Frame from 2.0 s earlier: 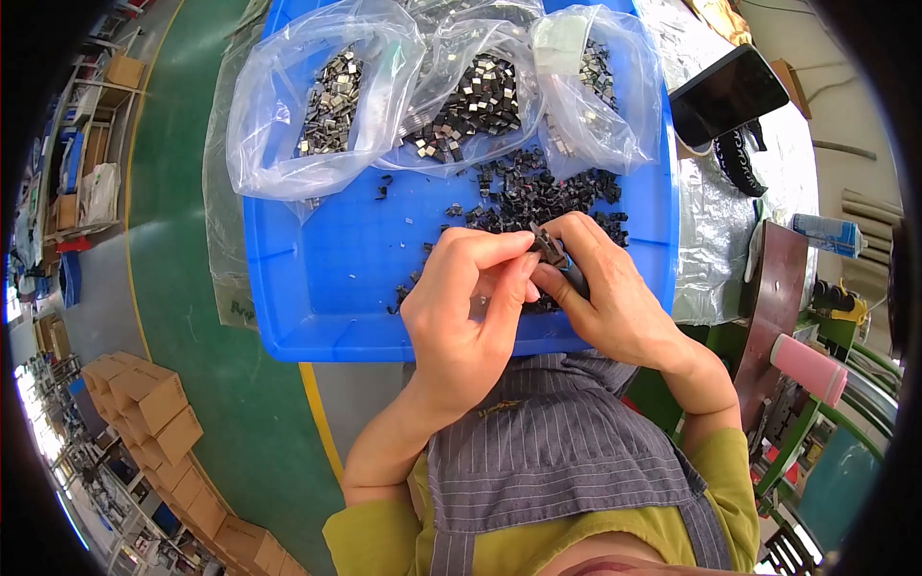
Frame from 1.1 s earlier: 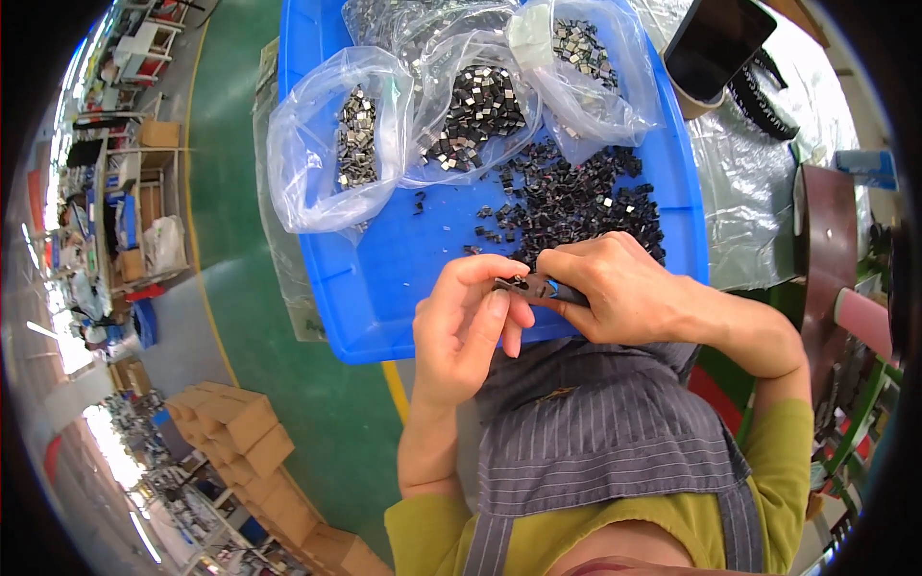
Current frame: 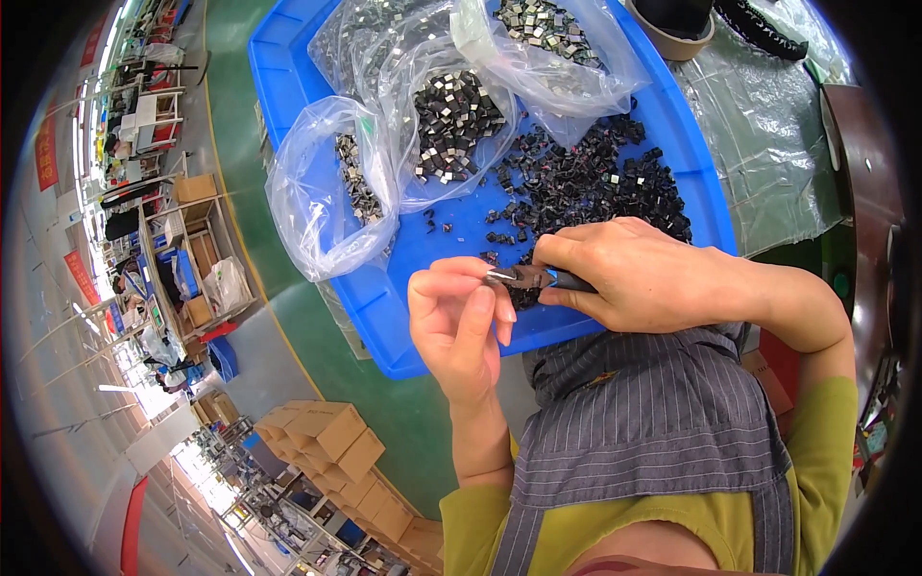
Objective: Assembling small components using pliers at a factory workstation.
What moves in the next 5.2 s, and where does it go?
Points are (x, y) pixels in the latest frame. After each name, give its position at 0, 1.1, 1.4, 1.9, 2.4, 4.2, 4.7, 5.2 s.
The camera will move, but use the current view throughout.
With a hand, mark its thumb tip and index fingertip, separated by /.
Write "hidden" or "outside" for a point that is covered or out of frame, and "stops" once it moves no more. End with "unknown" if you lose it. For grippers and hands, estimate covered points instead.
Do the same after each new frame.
blue and black handled pliers: (547, 278) (552, 275) (554, 275) (550, 280) (555, 273) (559, 261) (566, 258) (576, 255)
left hand: (485, 292)/(463, 284) (494, 282)/(481, 278) (496, 278)/(480, 276) (498, 282)/(494, 273) (465, 279)/(474, 240) unknown
right hand: (551, 296)/(561, 269) (559, 297)/(573, 268) (560, 300)/(570, 269) (552, 305)/(571, 276) (553, 293)/(570, 265) (591, 242)/(563, 220) (598, 256)/(568, 229) (614, 254)/(574, 224)

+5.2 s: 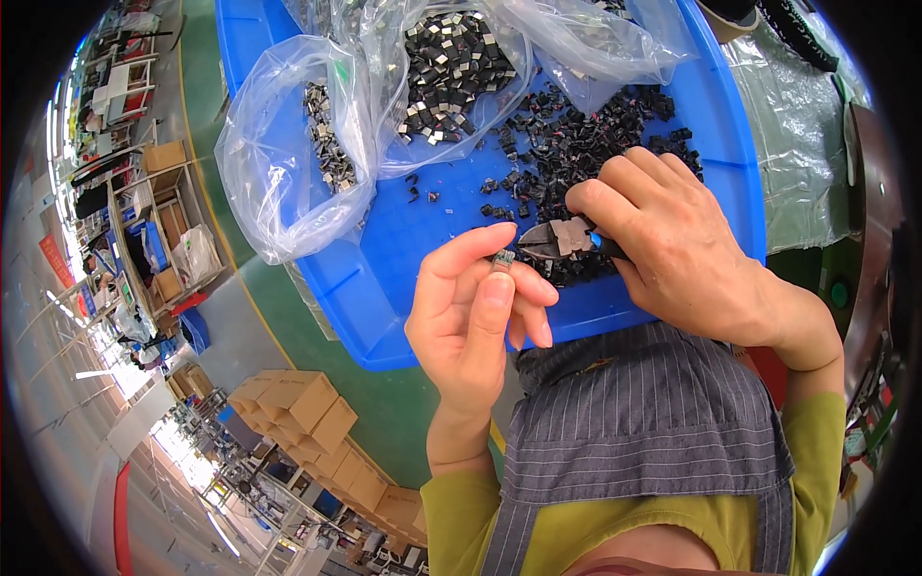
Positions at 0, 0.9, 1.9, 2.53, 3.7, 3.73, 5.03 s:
blue and black handled pliers: (588, 239) (584, 244) (580, 265) (580, 252) (583, 254) (583, 254) (579, 266)
small square metal component: (503, 259) (513, 263) (509, 274) (514, 268) (505, 274) stops
left hand: (494, 279)/(493, 220) (521, 279)/(500, 223) (511, 277)/(499, 236) (523, 283)/(500, 230) (507, 284)/(492, 234) (508, 283)/(492, 234) (507, 290)/(497, 243)
right hand: (628, 241)/(591, 204) (626, 236)/(586, 196) (603, 272)/(598, 246) (598, 238)/(599, 223) (595, 263)/(595, 237) (598, 258)/(597, 233) (585, 282)/(590, 249)

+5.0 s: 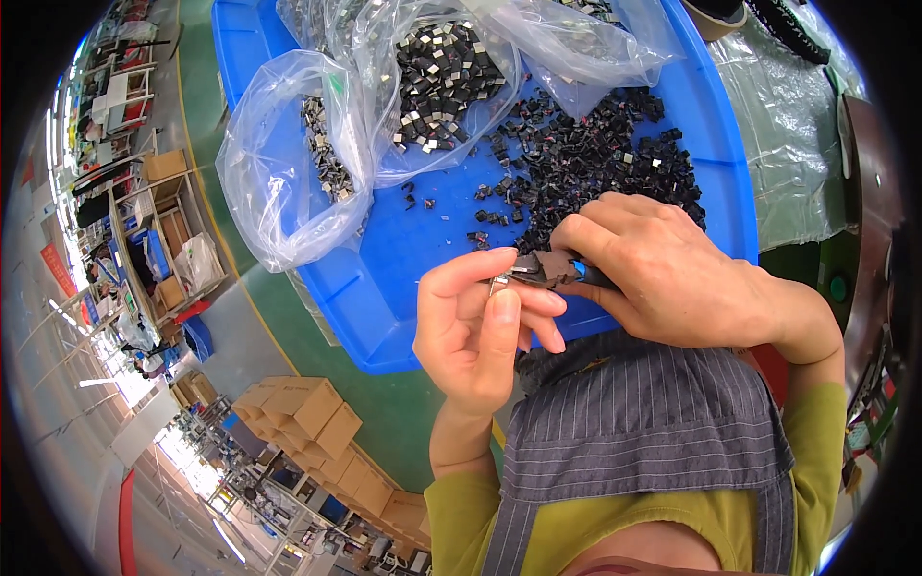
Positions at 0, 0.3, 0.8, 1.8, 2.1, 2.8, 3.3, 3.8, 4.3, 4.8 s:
blue and black handled pliers: (572, 268) (573, 260) (572, 273) (574, 267) (573, 271) (575, 282) (579, 275) (581, 262) (600, 248) (598, 269)
small square metal component: (498, 284) (500, 279) (498, 286) (505, 280) (495, 279) (512, 289) (521, 283) (530, 268) (524, 277) (535, 276)
left hand: (501, 293)/(490, 247) (504, 285)/(490, 240) (497, 296)/(492, 253) (507, 287)/(502, 238) (488, 291)/(496, 237) (500, 300)/(467, 215) (518, 286)/(482, 197) (530, 262)/(516, 249) (525, 279)/(500, 276) (536, 277)/(519, 282)
right hand: (579, 284)/(583, 251) (589, 254)/(586, 231) (590, 280)/(586, 253) (594, 259)/(590, 243) (586, 294)/(583, 263) (584, 302)/(570, 272) (583, 308)/(572, 281) (578, 301)/(576, 271) (593, 275)/(593, 249) (598, 291)/(595, 257)

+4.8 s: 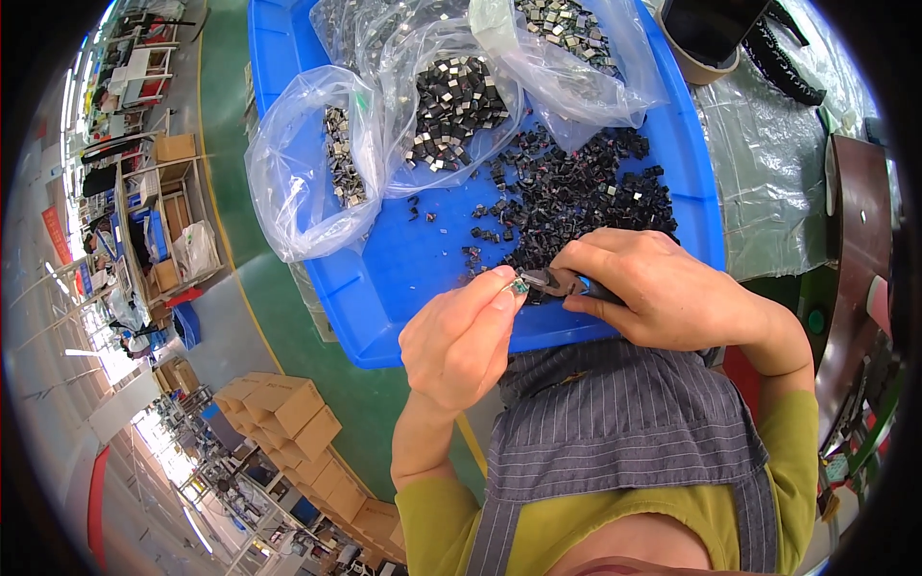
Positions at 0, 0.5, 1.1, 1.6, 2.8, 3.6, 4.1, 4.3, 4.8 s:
blue and black handled pliers: (576, 285) (632, 308) (629, 305) (628, 281) (602, 237) (593, 252) stops
small square metal component: (519, 285) (524, 258) hidden hidden hidden hidden hidden hidden hidden
small square metal component: hidden hidden hidden hidden (512, 249) (547, 251) stops
left hand: (520, 287)/(504, 288) (511, 260)/(509, 261) (437, 146)/(444, 127) (467, 161)/(449, 152) (504, 269)/(480, 244) (546, 266)/(531, 237) (549, 263)/(535, 233) unknown
right hand: (575, 304)/(574, 275) (625, 302)/(615, 261) (618, 311)/(618, 274) (615, 301)/(617, 266) (589, 256)/(583, 226) (585, 271)/(566, 228) (581, 267)/(571, 230) (584, 267)/(576, 233) (585, 271)/(586, 242)

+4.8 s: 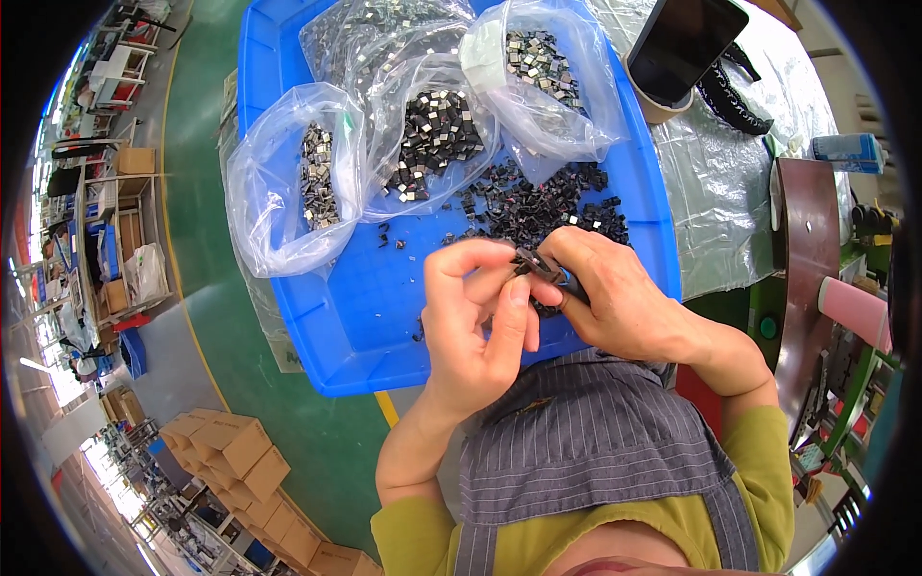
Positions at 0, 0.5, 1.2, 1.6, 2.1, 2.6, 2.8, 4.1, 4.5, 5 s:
blue and black handled pliers: (558, 276) (546, 285) (542, 288) (538, 292) (539, 291) (542, 291) (544, 287) (544, 291) (544, 294) (547, 276)
small square metal component: (520, 269) (503, 283) (494, 283) (496, 282) (499, 281) (496, 286) (497, 282) hidden (510, 298) (472, 279)
left hand: (518, 281)/(502, 245) (497, 291)/(502, 244) (477, 288)/(472, 269) (483, 287)/(467, 274) (486, 284)/(472, 275) (490, 287)/(485, 269) (485, 286)/(475, 260) (445, 267)/(488, 251) (490, 298)/(502, 253) (478, 295)/(455, 250)
right hand: (549, 294)/(551, 266) (534, 304)/(546, 282) (534, 309)/(550, 287) (535, 313)/(547, 290) (532, 315)/(542, 288) (534, 316)/(547, 285) (532, 312)/(536, 277) (532, 308)/(541, 277) (536, 314)/(539, 284) (550, 279)/(545, 254)

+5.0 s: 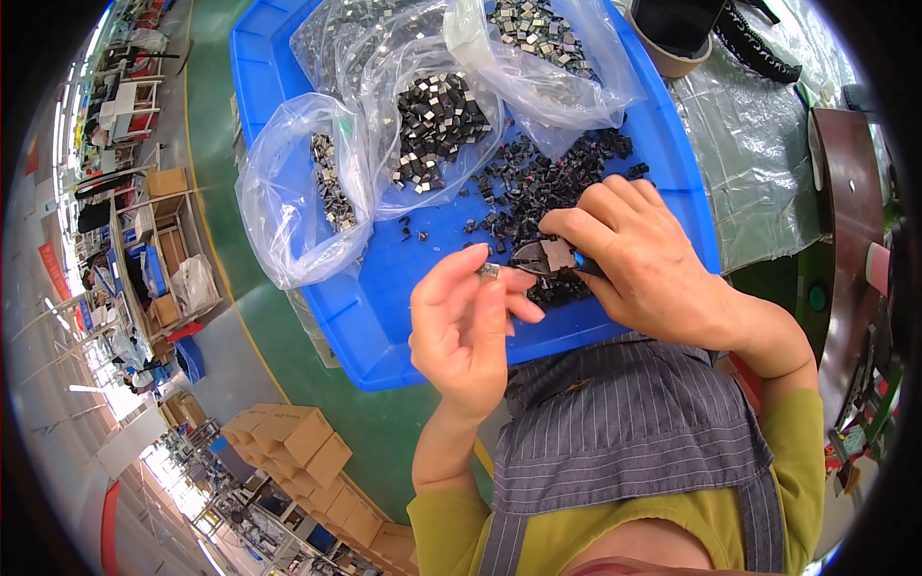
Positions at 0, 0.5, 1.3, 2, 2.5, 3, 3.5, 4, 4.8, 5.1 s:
blue and black handled pliers: (573, 258) (564, 261) (564, 272) (562, 268) (562, 272) (562, 288) (562, 294) (570, 284) (571, 273) (569, 276)
small square metal component: (488, 271) (504, 276) (509, 285) (502, 282) (505, 285) (500, 289) (503, 292) (506, 287) stops
left hand: (496, 287)/(468, 242) (509, 287)/(479, 248) (512, 292)/(494, 257) (513, 289)/(487, 256) (514, 292)/(490, 258) (501, 300)/(487, 262) (496, 305)/(485, 266) (507, 303)/(489, 262) (516, 298)/(494, 260) (517, 298)/(496, 261)
right hand: (578, 260)/(569, 234) (583, 249)/(569, 230) (582, 270)/(573, 250) (577, 261)/(571, 241) (578, 267)/(575, 249) (566, 296)/(569, 273) (563, 314)/(566, 294) (574, 293)/(571, 268) (591, 269)/(577, 247) (591, 270)/(582, 250)

